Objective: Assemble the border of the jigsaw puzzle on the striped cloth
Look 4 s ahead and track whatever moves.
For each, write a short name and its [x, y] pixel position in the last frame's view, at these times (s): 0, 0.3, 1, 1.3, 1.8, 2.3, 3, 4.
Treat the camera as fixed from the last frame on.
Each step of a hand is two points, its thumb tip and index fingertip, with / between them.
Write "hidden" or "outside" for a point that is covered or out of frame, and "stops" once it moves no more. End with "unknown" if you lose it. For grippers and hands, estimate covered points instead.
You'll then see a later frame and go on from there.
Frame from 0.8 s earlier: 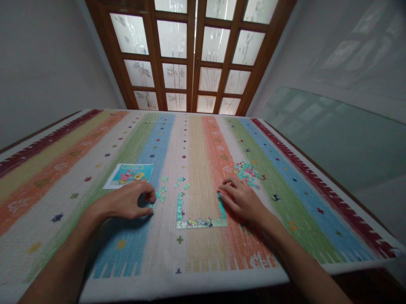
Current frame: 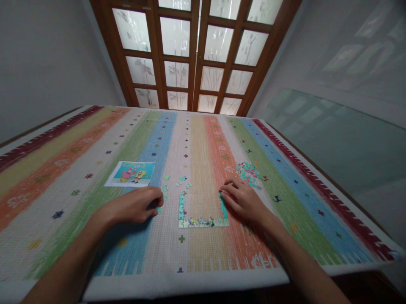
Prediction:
turquoise jigsaw edge piece: [164, 189] hidden hidden hidden hidden [185, 198] [192, 197] [186, 194]
left hand: [155, 212]/[157, 210] [158, 206]/[166, 207] [162, 213]/[163, 211] [161, 210]/[161, 208] [163, 211]/[161, 208] [182, 199]/[182, 201] [187, 197]/[189, 194] [179, 202]/[179, 204]
right hand: [223, 193]/[220, 194] [224, 192]/[220, 194] [223, 193]/[219, 195] [225, 191]/[220, 194] [223, 192]/[219, 195] [221, 194]/[218, 197] [206, 206]/[202, 207] [189, 198]/[189, 197]

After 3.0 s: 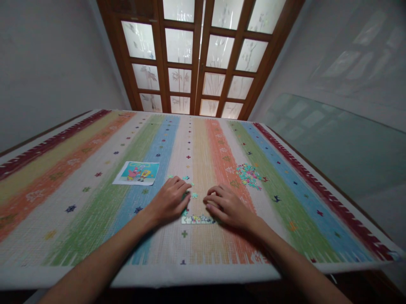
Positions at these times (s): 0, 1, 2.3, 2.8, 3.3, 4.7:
left hand: [190, 195]/[192, 192] [182, 200]/[182, 201] [181, 202]/[189, 200] [182, 202]/[189, 198] [169, 182]/[174, 178] [170, 188]/[177, 189]
right hand: [208, 204]/[204, 205] [192, 196]/[192, 195] [192, 195]/[191, 194] [200, 191]/[192, 188] [201, 192]/[191, 186] [197, 189]/[198, 191]

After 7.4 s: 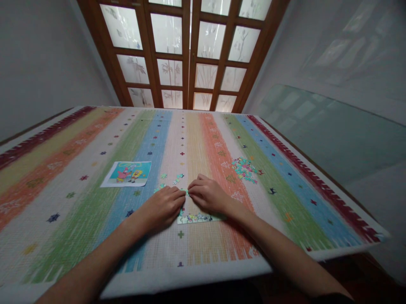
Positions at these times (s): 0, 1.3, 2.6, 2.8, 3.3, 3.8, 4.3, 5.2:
left hand: [182, 204]/[186, 205] [164, 177]/[163, 177] [186, 192]/[185, 191] [186, 192]/[186, 191] [184, 200]/[191, 201] [185, 202]/[191, 202] [185, 203]/[191, 203] [172, 187]/[175, 182]

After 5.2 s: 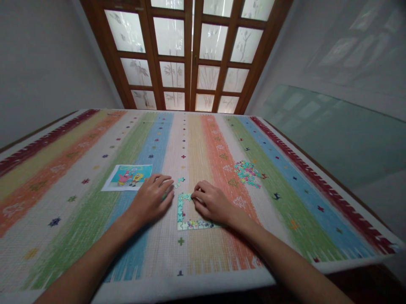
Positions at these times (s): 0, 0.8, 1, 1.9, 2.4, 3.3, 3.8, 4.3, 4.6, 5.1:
pale green jigsaw piece: hidden [174, 192] [174, 189] [190, 199] [189, 197] hidden hidden hidden hidden hidden
left hand: [173, 191]/[175, 185] [174, 193]/[176, 190] [172, 192]/[177, 191] [184, 198]/[184, 198] [187, 198]/[186, 200] [164, 192]/[163, 190] [166, 191]/[161, 192] [166, 190]/[162, 192] [166, 190]/[163, 191] [166, 190]/[164, 189]
right hand: [195, 199]/[192, 202] [196, 198]/[194, 200] [199, 195]/[193, 193] [188, 210]/[188, 199] [190, 206]/[188, 197] [199, 200]/[201, 199] stops

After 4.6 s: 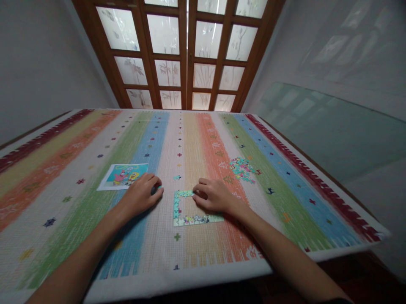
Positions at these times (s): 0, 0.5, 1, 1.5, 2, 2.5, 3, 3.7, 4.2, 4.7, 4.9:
turquoise patterned jigsaw piece: hidden [160, 186] [162, 187] [171, 189] [184, 199] [188, 199] [186, 197] [184, 194] [188, 194] [195, 191] [195, 191]
left hand: [162, 188]/[159, 189] [162, 188]/[161, 188] [164, 189]/[161, 189] [168, 189]/[172, 188] [179, 200]/[183, 194] [179, 199]/[182, 194] [171, 196]/[174, 194] [177, 199]/[184, 198] [180, 203]/[188, 197] [183, 203]/[187, 197] [185, 207]/[187, 198]
right hand: [195, 197]/[197, 197] [196, 197]/[196, 197] [196, 197]/[196, 196] [194, 195]/[193, 194] [186, 207]/[180, 200] [190, 202]/[191, 205] [190, 200]/[188, 200] [187, 201]/[184, 196] [185, 201]/[184, 197] [199, 195]/[194, 190] [201, 196]/[195, 192]

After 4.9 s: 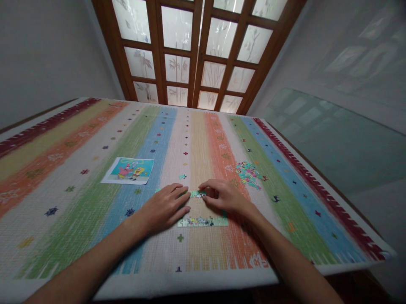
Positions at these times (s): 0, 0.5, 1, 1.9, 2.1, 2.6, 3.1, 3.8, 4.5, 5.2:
left hand: [190, 208]/[192, 199] [191, 211]/[194, 201] [191, 225]/[195, 202] [189, 226]/[195, 201] [188, 226]/[194, 201] [188, 226]/[194, 200] [189, 223]/[195, 201] [190, 224]/[196, 201] [155, 194]/[162, 191] [162, 198]/[162, 195]
right hand: [207, 197]/[200, 193] [205, 197]/[199, 194] [205, 197]/[204, 196] [206, 197]/[203, 195] [205, 197]/[204, 196] [205, 196]/[202, 197] [222, 192]/[218, 193] stops

